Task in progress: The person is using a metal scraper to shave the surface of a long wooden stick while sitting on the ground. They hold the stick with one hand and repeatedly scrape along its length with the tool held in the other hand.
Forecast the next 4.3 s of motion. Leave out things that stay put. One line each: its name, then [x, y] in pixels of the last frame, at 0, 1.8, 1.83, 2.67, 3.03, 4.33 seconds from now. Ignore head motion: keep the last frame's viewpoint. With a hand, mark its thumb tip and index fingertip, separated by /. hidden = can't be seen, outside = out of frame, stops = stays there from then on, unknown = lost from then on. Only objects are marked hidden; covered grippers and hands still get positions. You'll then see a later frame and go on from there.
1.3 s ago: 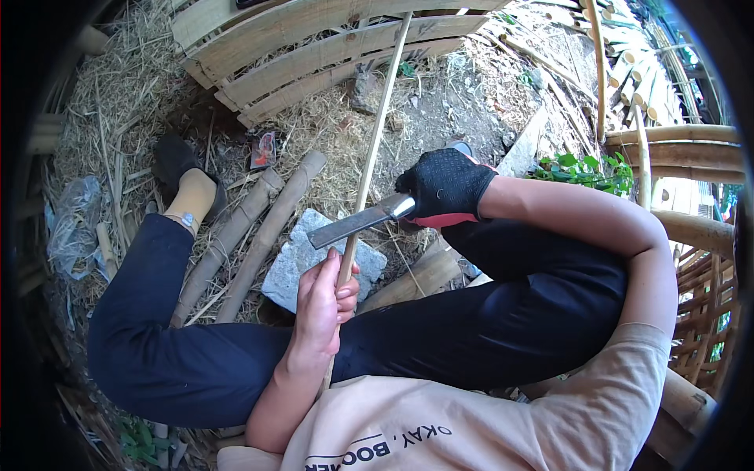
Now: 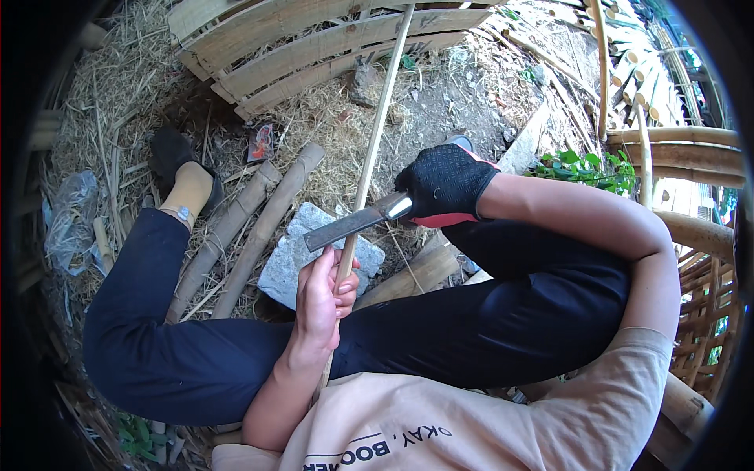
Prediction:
metal scraper knife: [359, 220] [405, 100] [400, 107] [376, 186] [379, 181] [373, 167]
left hand: [325, 244]/[355, 265] [326, 245]/[352, 264] [327, 244]/[352, 263] [353, 255]/[351, 262] stops
right hand: [411, 217]/[416, 198] [438, 124]/[449, 115] [433, 132]/[444, 122] [430, 166]/[422, 160] [432, 158]/[426, 153] [428, 156]/[427, 147]

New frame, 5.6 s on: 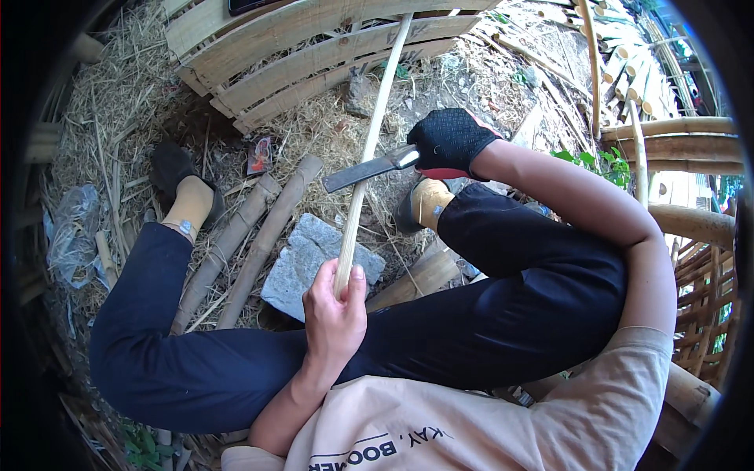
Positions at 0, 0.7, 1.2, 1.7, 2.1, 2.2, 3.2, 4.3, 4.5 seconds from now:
metal scraper knife: [373, 168] [399, 113] [383, 166] [417, 82] [392, 118] [373, 155] [426, 78] [442, 80] [419, 100]
left hand: [359, 269]/[354, 268] [349, 262]/[359, 276] [343, 263]/[359, 281] [342, 264]/[359, 282] [335, 259]/[356, 278] [338, 260]/[358, 279] [339, 261]/[358, 282] [354, 265]/[367, 283] [354, 258]/[366, 277]
right hand: [423, 157]/[424, 153] [432, 136]/[440, 124] [429, 159]/[430, 153] [452, 99]/[462, 92] [427, 136]/[434, 126] [414, 163]/[419, 152] [456, 100]/[461, 91] [461, 100]/[476, 97] [441, 121]/[459, 116]

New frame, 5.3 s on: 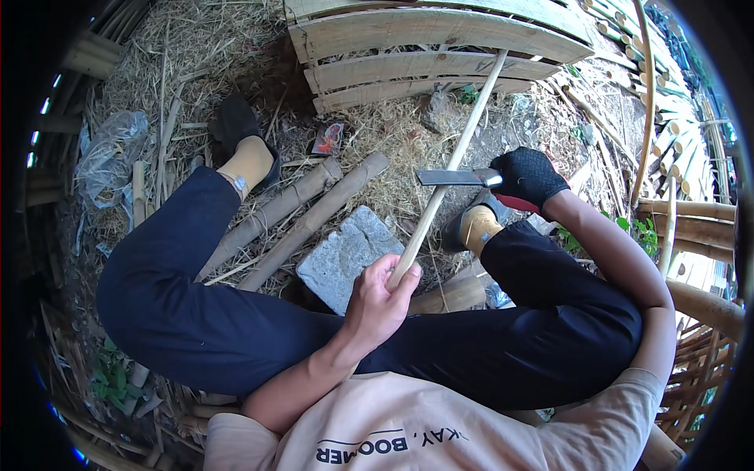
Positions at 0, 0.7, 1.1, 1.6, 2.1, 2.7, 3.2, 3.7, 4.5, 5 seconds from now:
long pale bamboo stick: [436, 200] [438, 201] [433, 199] [436, 197] [431, 204] [430, 212] [431, 212] [442, 214] [443, 208] [424, 235]
metal scraper knife: [459, 178] [494, 127] [456, 185] [465, 164] [450, 187] [460, 188] [473, 151] [484, 163] [498, 134] [476, 150]
left hand: [416, 268]/[408, 281] [416, 271]/[415, 277] [411, 260]/[412, 271] [414, 269]/[411, 278] [417, 253]/[413, 270] [422, 256]/[415, 267] [420, 260]/[417, 269] [426, 261]/[424, 274] [425, 269]/[415, 267] [130, 268]/[126, 267]
right hand: [495, 187]/[500, 179] [519, 147]/[528, 140] [492, 192]/[500, 179] [503, 167]/[503, 157] [484, 197]/[489, 178] [497, 190]/[491, 169] [496, 168]/[506, 160] [500, 182]/[507, 170] [513, 158]/[524, 152] [493, 170]/[503, 158]

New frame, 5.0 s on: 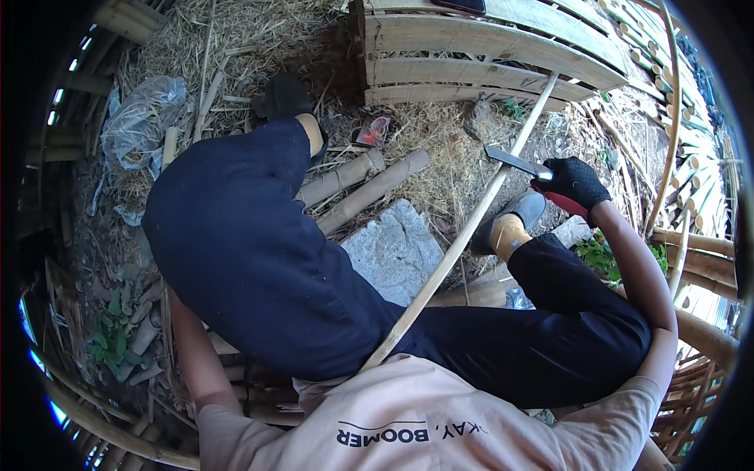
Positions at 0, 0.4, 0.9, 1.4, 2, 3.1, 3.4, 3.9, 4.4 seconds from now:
long pale bamboo stick: [474, 224] [474, 224] [474, 224] [474, 224] [474, 224] [474, 224] [474, 224] [474, 224] [482, 205]
metal scraper knife: [520, 162] [531, 169] [535, 170] [534, 171] [532, 172] [528, 174] [529, 174] [528, 176] [513, 164]
short flat bamboo strip: hidden hidden [195, 134] [202, 133] [204, 130] [207, 117] stops
left hand: [157, 227]/[152, 225] [192, 226]/[187, 228] [172, 221]/[175, 222] [179, 228]/[183, 228] [181, 227]/[185, 226] [190, 229]/[192, 227] [190, 229]/[191, 227] [96, 284]/[84, 273] [449, 259]/[444, 253]
right hand: [533, 183]/[543, 173] [542, 191]/[552, 184] [542, 193]/[551, 183] [541, 196]/[553, 188] [539, 199]/[551, 191] [536, 203]/[548, 191] [536, 204]/[547, 192] [536, 204]/[545, 194] [527, 205]/[533, 201]

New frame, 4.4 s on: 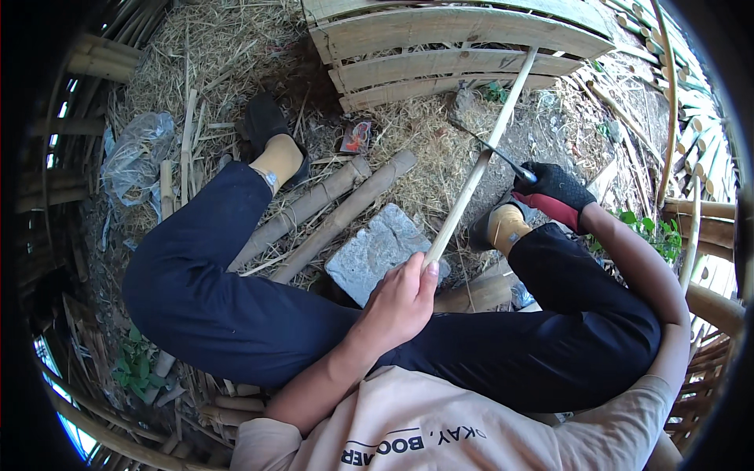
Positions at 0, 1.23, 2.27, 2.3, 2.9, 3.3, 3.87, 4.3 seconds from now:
metal scraper knife: [496, 152] [480, 187] [499, 159] [493, 171] [481, 183] [488, 177] [497, 159] [469, 188]
left hand: [433, 264]/[429, 257] [426, 259]/[430, 285] [425, 257]/[431, 283] [425, 257]/[431, 283] [428, 262]/[430, 287] stops
right hand: [516, 194]/[523, 189] [518, 193]/[518, 184] [521, 179]/[526, 168] [517, 185]/[523, 174] [523, 182]/[518, 171] [531, 171]/[528, 163] [517, 181]/[522, 170] [513, 195]/[513, 188]

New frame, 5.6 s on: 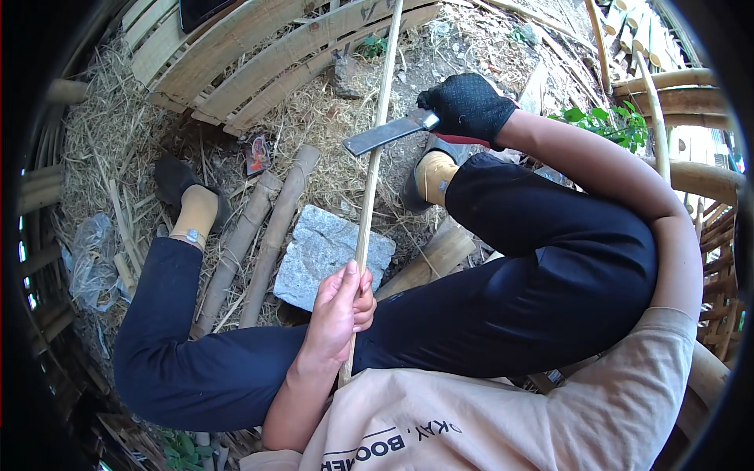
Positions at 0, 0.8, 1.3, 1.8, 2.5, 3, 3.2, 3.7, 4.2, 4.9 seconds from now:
metal scraper knife: [392, 132] [378, 160] [385, 153] [393, 122] [461, 9] [392, 132] [392, 113] [410, 74] [386, 143] [411, 91]
right hand: [432, 121]/[431, 111] [418, 152]/[422, 140] [432, 133]/[428, 125] [441, 110]/[437, 102] [489, 31]/[496, 26] [435, 126]/[435, 120] [441, 105]/[440, 100] [438, 97]/[444, 85] [436, 134]/[431, 127] [443, 98]/[447, 88]

